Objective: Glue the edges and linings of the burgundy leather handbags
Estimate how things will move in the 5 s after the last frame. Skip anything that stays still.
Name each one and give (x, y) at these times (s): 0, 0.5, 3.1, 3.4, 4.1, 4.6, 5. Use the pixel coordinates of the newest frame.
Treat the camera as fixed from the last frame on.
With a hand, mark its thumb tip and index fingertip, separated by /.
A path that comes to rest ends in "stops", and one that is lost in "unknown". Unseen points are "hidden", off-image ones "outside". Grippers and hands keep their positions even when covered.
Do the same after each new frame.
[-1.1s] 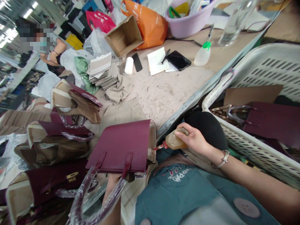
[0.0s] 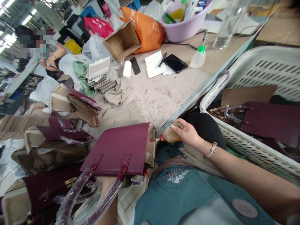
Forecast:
burgundy leather handbag: hidden hidden (116, 144) (125, 118) (134, 109) stops
amber glue bottle with red nozzle: (171, 134) (175, 128) (169, 129) (169, 128) (171, 130) (170, 133) (173, 128)
right hand: (172, 127)/(173, 127) (176, 122)/(178, 121) (171, 123)/(172, 122) (171, 125)/(171, 123) (175, 132)/(173, 129) (175, 133)/(174, 131) (178, 125)/(178, 123)

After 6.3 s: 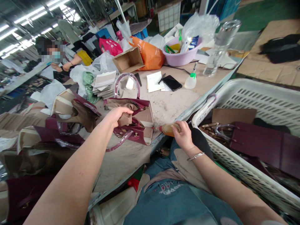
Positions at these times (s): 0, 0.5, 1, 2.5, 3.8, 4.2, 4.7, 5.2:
amber glue bottle with red nozzle: (168, 129) (169, 130) (168, 134) (166, 138) (168, 127) (168, 125) (169, 122) (168, 124)
right hand: (173, 127)/(173, 126) (174, 126)/(174, 125) (171, 128)/(172, 127) (169, 135)/(169, 133) (172, 121)/(172, 120) stops

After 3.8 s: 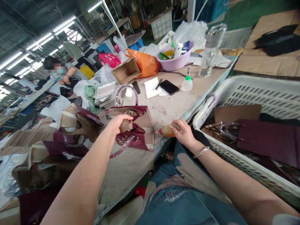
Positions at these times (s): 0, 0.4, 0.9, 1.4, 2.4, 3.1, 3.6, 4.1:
amber glue bottle with red nozzle: (168, 131) (168, 130) (169, 126) (168, 129) (169, 128) (170, 125) (168, 127) (169, 119)
right hand: (171, 126)/(172, 124) (170, 125)/(171, 124) (172, 124)/(173, 122) (170, 124)/(171, 122) (172, 122)/(172, 121) (173, 121)/(174, 122) (171, 122)/(172, 122) (174, 115)/(175, 115)

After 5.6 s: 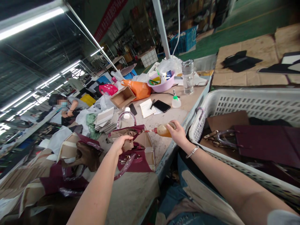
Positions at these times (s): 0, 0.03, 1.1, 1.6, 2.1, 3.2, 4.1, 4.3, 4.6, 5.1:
burgundy leather handbag: (136, 149) (136, 149) (136, 149) (136, 148) (136, 148) (136, 149) (97, 143) (118, 156) (134, 170) (135, 170)
amber glue bottle with red nozzle: (164, 130) (164, 130) (164, 133) (163, 132) (161, 125) (164, 131) (178, 127) (176, 132) (172, 131) (165, 125)
left hand: (133, 138)/(132, 138) (133, 138)/(132, 138) (133, 138)/(132, 138) (133, 138)/(131, 139) (133, 139)/(132, 138) (132, 140)/(131, 140) (115, 156)/(104, 159) (125, 177)/(116, 180) (136, 193)/(138, 193) (138, 191)/(139, 185)
right hand: (168, 125)/(169, 125) (168, 124)/(169, 125) (168, 128)/(169, 128) (167, 127)/(168, 127) (165, 120)/(166, 120) (168, 125)/(169, 125) (181, 126)/(176, 124) (178, 131)/(173, 131) (173, 130)/(172, 131) (166, 127)/(168, 125)

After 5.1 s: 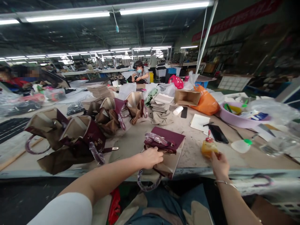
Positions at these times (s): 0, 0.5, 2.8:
amber glue bottle with red nozzle: (209, 149) (212, 156) (215, 155)
left hand: (156, 163)/(159, 161) (160, 165)/(165, 163) (162, 172)/(164, 172)
right hand: (212, 151)/(213, 152) (212, 162)/(220, 160) (176, 165)/(183, 155)

